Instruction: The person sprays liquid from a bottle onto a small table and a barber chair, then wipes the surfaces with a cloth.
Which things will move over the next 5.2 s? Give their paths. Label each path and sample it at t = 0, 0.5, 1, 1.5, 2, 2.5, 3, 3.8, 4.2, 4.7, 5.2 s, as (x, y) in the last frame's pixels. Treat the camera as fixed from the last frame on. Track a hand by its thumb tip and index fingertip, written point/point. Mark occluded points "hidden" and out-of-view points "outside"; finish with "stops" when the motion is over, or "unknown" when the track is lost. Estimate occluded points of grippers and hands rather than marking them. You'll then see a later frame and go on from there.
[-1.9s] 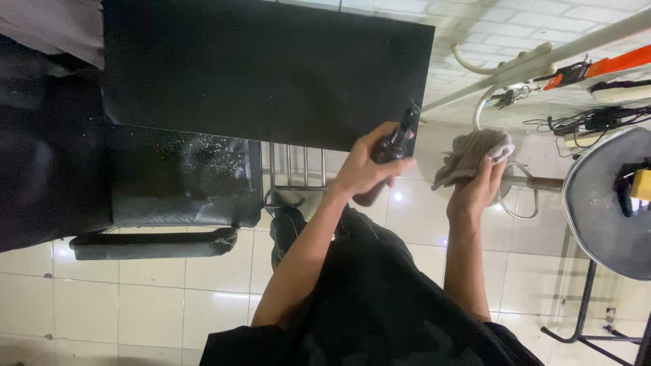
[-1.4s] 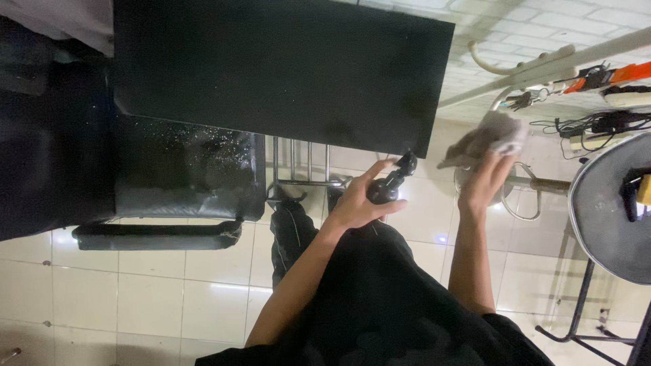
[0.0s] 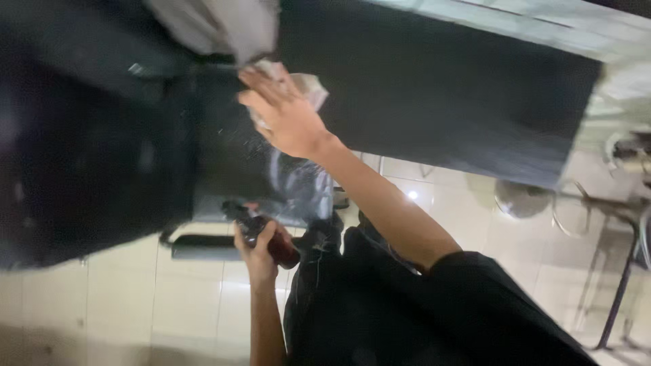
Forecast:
dark brown spray bottle: (267, 236) (290, 227) (273, 237) (269, 244) (323, 226) (280, 252) (284, 238) (461, 195) (508, 197) (505, 205) (511, 211)
light grey cloth: (290, 94) (535, 74) (469, 62) (296, 83) (541, 149) (370, 52) (501, 163) (470, 300) (499, 267) (497, 224) (518, 227)
left hand: (276, 224)/(257, 206) (298, 213)/(281, 190) (284, 226)/(267, 207) (278, 231)/(258, 213) (330, 217)/(315, 194) (292, 242)/(273, 224) (294, 230)/(278, 210) (490, 196)/(481, 171) (536, 200)/(529, 186) (527, 211)/(517, 186) (534, 213)/(525, 197)
right hand: (260, 116)/(250, 96) (515, 55)/(517, 32) (453, 41)/(484, 18) (286, 103)/(269, 78) (516, 147)/(529, 130) (339, 55)/(346, 27) (491, 159)/(485, 146) (484, 278)/(480, 281) (512, 254)/(508, 253) (507, 214)/(501, 212) (537, 217)/(529, 215)

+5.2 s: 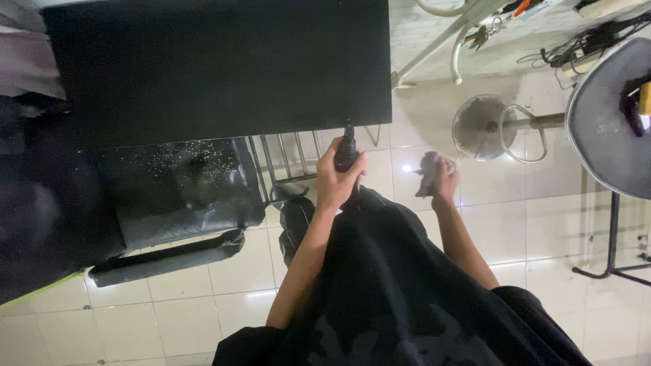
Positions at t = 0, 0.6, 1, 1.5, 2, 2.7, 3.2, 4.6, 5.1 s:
dark brown spray bottle: (347, 161) (344, 160) (349, 161) (363, 165) (318, 174) (289, 175) (278, 167) (248, 171) (213, 178)
light grey cloth: (429, 174) (441, 181) (441, 177) (441, 175) (435, 171) (433, 163) (432, 164) (426, 157) (426, 158)
left hand: (368, 157)/(359, 143) (364, 158)/(351, 138) (370, 162)/(361, 145) (385, 176)/(376, 150) (337, 175)/(328, 156) (302, 164)/(297, 155) (289, 156)/(281, 144) (249, 152)/(232, 133) (207, 156)/(199, 148)
right hand: (442, 160)/(438, 160) (458, 165)/(453, 165) (459, 162)/(452, 160) (459, 161)/(452, 159) (451, 154)/(449, 155) (445, 143)/(439, 143) (445, 144)/(440, 143) (440, 137)/(435, 137) (439, 139)/(434, 140)

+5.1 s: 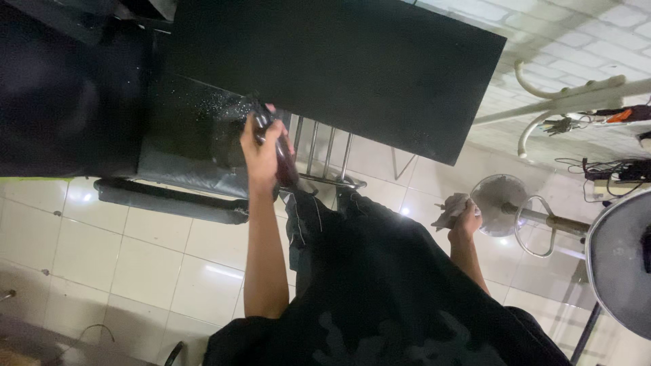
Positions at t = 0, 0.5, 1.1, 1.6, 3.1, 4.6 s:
dark brown spray bottle: (275, 145) (247, 140) (260, 135) (394, 139) (285, 132) (377, 175)
light grey cloth: (453, 210) (452, 208) (452, 216) (448, 222) (460, 219) (456, 180)
left hand: (281, 124)/(275, 113) (251, 115)/(246, 110) (272, 116)/(264, 103) (408, 149)/(404, 132) (299, 113)/(293, 105) (392, 187)/(396, 162)
right hand: (472, 198)/(466, 197) (471, 194)/(465, 194) (470, 202)/(462, 200) (465, 208)/(463, 208) (482, 206)/(473, 203) (452, 171)/(476, 162)

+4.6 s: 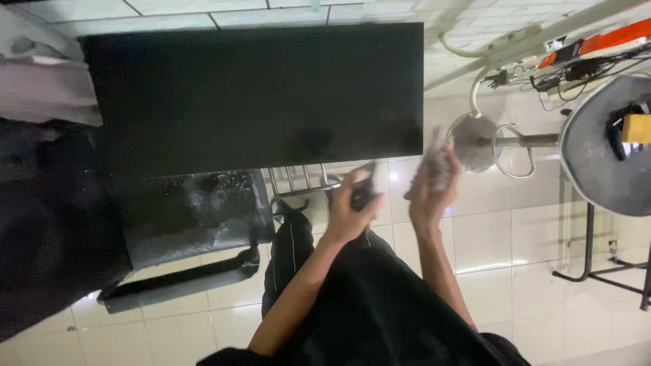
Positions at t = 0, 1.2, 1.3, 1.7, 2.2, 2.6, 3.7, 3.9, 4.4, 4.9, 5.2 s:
dark brown spray bottle: (362, 192) (180, 294) (177, 286) (190, 257) (188, 275) (187, 261) (200, 268) (186, 292) (189, 309) (213, 266) (194, 289)
light grey cloth: (433, 169) (130, 109) (153, 130) (407, 108) (151, 146) (417, 101) (357, 49) (226, 54) (134, 162) (399, 95) (250, 77)
left hand: (380, 199)/(375, 173) (180, 276)/(166, 264) (178, 268)/(161, 255) (195, 242)/(180, 223) (197, 258)/(188, 254) (187, 246)/(172, 232) (200, 251)/(187, 241) (189, 273)/(172, 264) (188, 292)/(173, 284) (217, 255)/(202, 240) (196, 270)/(184, 263)
right hand: (426, 162)/(444, 147) (110, 129)/(88, 103) (145, 152)/(120, 124) (396, 113)/(405, 93) (145, 157)/(122, 132) (413, 90)/(425, 67) (342, 47)/(357, 24) (211, 59)/(217, 29) (148, 173)/(126, 149) (403, 95)/(416, 74) (240, 91)/(231, 75)

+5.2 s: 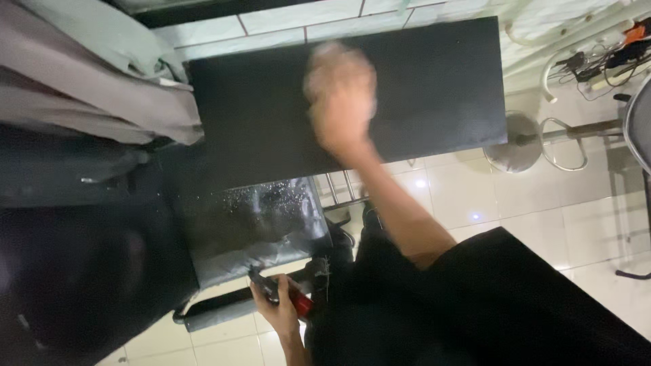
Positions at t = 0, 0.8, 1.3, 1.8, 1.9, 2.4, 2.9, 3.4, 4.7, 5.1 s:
dark brown spray bottle: (284, 294) (397, 181) (455, 162) (482, 163) (479, 164) (500, 167) (495, 155) (514, 137) (374, 163) (300, 164)
light grey cloth: (336, 77) (522, 240) (513, 227) (500, 160) (505, 162) (515, 171) (517, 175) (515, 175) (504, 154) (494, 153)
left hand: (284, 275)/(271, 269) (412, 176)/(408, 163) (476, 156)/(469, 147) (499, 161)/(487, 140) (495, 158)/(485, 147) (519, 162)/(503, 153) (514, 149)/(505, 143) (532, 131)/(516, 120) (380, 143)/(371, 138) (309, 149)/(298, 140)
right hand: (324, 92)/(319, 77) (534, 228)/(518, 231) (519, 211)/(507, 209) (507, 157)/(493, 162) (513, 157)/(498, 159) (522, 162)/(510, 165) (527, 165)/(515, 169) (523, 164)/(510, 165) (514, 141)/(500, 145) (503, 140)/(491, 146)

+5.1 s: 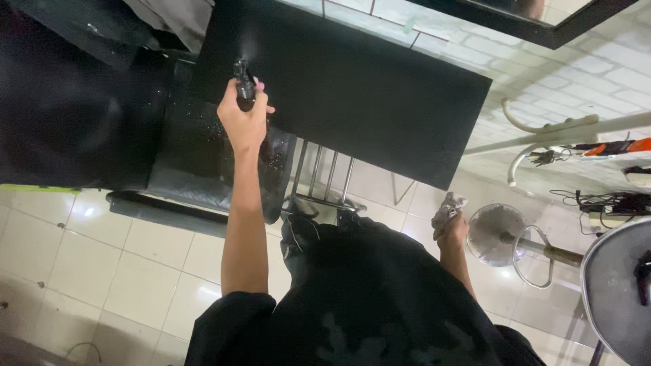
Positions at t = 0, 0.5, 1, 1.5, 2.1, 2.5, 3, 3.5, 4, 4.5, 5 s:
dark brown spray bottle: (248, 100) (251, 161) (352, 186) (310, 183) (168, 200) (181, 176) (142, 195) (162, 202) (163, 210) (139, 241) (214, 284)
light grey cloth: (448, 215) (450, 218) (472, 213) (419, 131) (211, 68) (443, 106) (320, 30) (250, 103) (441, 85) (182, 98) (238, 262)
left hand: (263, 92)/(257, 79) (257, 144)/(253, 136) (363, 184)/(363, 174) (323, 190)/(324, 174) (176, 185)/(174, 173) (190, 161)/(187, 145) (147, 178)/(144, 165) (165, 187)/(160, 174) (165, 200)/(160, 186) (137, 226)/(131, 214) (215, 290)/(224, 270)
right hand: (461, 207)/(448, 207) (462, 211)/(451, 211) (490, 213)/(477, 204) (415, 150)/(432, 128) (220, 85)/(207, 56) (435, 119)/(441, 101) (307, 37)/(314, 12) (267, 119)/(258, 100) (421, 90)/(436, 72) (187, 110)/(170, 99) (248, 263)/(253, 244)

